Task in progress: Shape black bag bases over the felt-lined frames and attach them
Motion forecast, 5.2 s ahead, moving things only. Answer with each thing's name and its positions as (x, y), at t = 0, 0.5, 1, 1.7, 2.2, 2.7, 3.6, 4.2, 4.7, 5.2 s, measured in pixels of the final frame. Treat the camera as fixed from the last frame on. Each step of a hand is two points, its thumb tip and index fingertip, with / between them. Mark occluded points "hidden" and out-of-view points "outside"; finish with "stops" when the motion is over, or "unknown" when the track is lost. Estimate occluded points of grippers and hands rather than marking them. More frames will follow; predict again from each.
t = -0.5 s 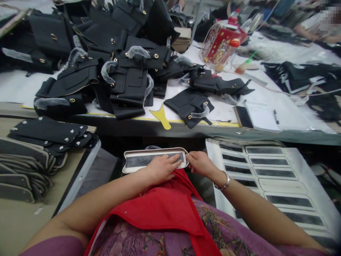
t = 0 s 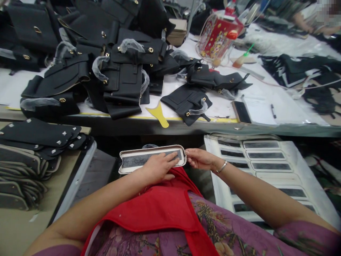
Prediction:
left hand: (173, 177)/(179, 160) (175, 181)/(181, 161) (125, 164)/(118, 167) (158, 153)/(162, 151) (156, 159)/(162, 154) (155, 158)/(160, 152) (124, 162)/(134, 157) (146, 171)/(148, 161) (161, 176)/(165, 170) (161, 168)/(159, 169)
right hand: (184, 152)/(186, 156) (180, 157)/(189, 158) (177, 161)/(187, 161) (176, 151)/(174, 150) (177, 156)/(178, 157) (168, 153)/(172, 151) (133, 157)/(137, 154) (168, 161)/(167, 157) (177, 172)/(174, 172) (175, 166)/(183, 168)

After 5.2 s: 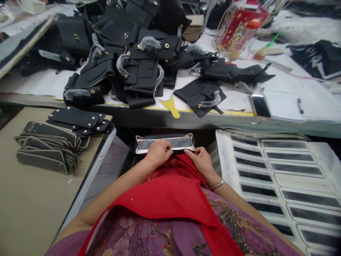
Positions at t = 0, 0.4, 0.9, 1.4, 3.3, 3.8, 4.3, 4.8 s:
yellow Y-shaped scraper tool: (172, 107) (172, 107) (172, 107) (172, 107) (181, 104) (199, 146) (200, 143) (199, 143)
left hand: (171, 150)/(170, 151) (170, 148)/(169, 150) (167, 145)/(167, 146) (156, 144)/(155, 147) (188, 155)/(184, 134) (191, 155)/(188, 142) (193, 122)/(192, 138) (192, 134)/(188, 139)
right hand: (185, 150)/(192, 153) (182, 150)/(180, 155) (169, 145)/(166, 150) (166, 146)/(161, 151) (183, 110)/(183, 110) (198, 135)/(199, 145) (192, 132)/(193, 134) (189, 132)/(193, 138)

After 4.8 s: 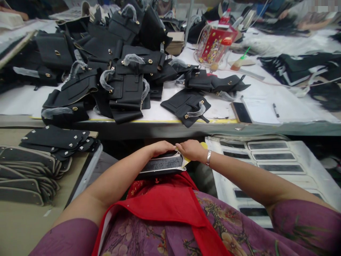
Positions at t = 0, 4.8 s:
left hand: (179, 149)/(176, 153) (181, 174)/(184, 157)
right hand: (176, 146)/(182, 150) (184, 156)/(180, 161)

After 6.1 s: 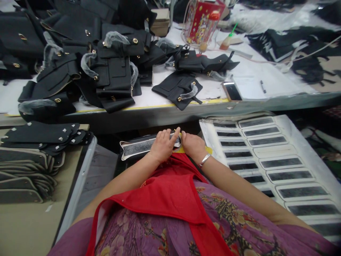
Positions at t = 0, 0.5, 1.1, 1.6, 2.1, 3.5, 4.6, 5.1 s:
yellow Y-shaped scraper tool: (191, 148) (190, 148) (188, 137) (190, 114) (193, 118) (189, 123) (149, 128) (127, 130)
left hand: (172, 144)/(179, 129) (177, 152)/(178, 129) (180, 144)/(174, 121) (175, 145)/(173, 131) (176, 143)/(174, 130) (177, 145)/(175, 133) (100, 147)/(109, 138) (106, 147)/(125, 141)
right hand: (182, 134)/(185, 140) (182, 133)/(185, 138) (175, 130)/(178, 130) (188, 91)/(181, 109) (191, 97)/(189, 114) (190, 102)/(187, 121) (135, 126)/(147, 128) (112, 137)/(123, 136)

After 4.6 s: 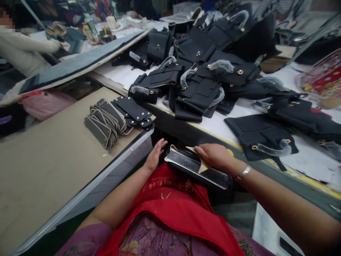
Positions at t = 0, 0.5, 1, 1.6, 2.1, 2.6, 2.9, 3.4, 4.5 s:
yellow Y-shaped scraper tool: (206, 159) (182, 143) (180, 144) (181, 145) (182, 146) (182, 145) (183, 147) (185, 147) (194, 161)
left hand: (159, 145)/(166, 141) (162, 147)/(174, 151) (161, 146)/(175, 153) (162, 147)/(171, 156) (161, 147)/(174, 153) unknown
right hand: (195, 148)/(201, 155) (168, 141)/(175, 145) (166, 146)/(173, 148) (167, 147)/(173, 149) (167, 146)/(173, 148) (167, 148)/(174, 149) (168, 147)/(175, 150) (170, 148)/(176, 150) (179, 153)/(186, 158)

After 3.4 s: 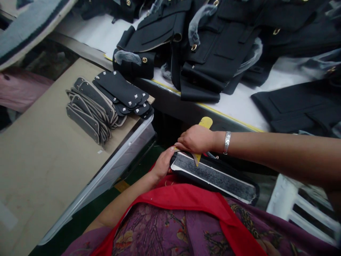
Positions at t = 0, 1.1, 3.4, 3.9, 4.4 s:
yellow Y-shaped scraper tool: (196, 144) (209, 163) (178, 176) (169, 180) (171, 187)
left hand: (173, 147)/(180, 154) (185, 155)/(185, 151) (175, 143)/(183, 146) (167, 144)/(182, 145) (175, 149)/(182, 148)
right hand: (176, 146)/(184, 146) (189, 153)/(197, 156) (179, 175)/(173, 177) (168, 179)/(162, 179) (172, 184)/(166, 181)

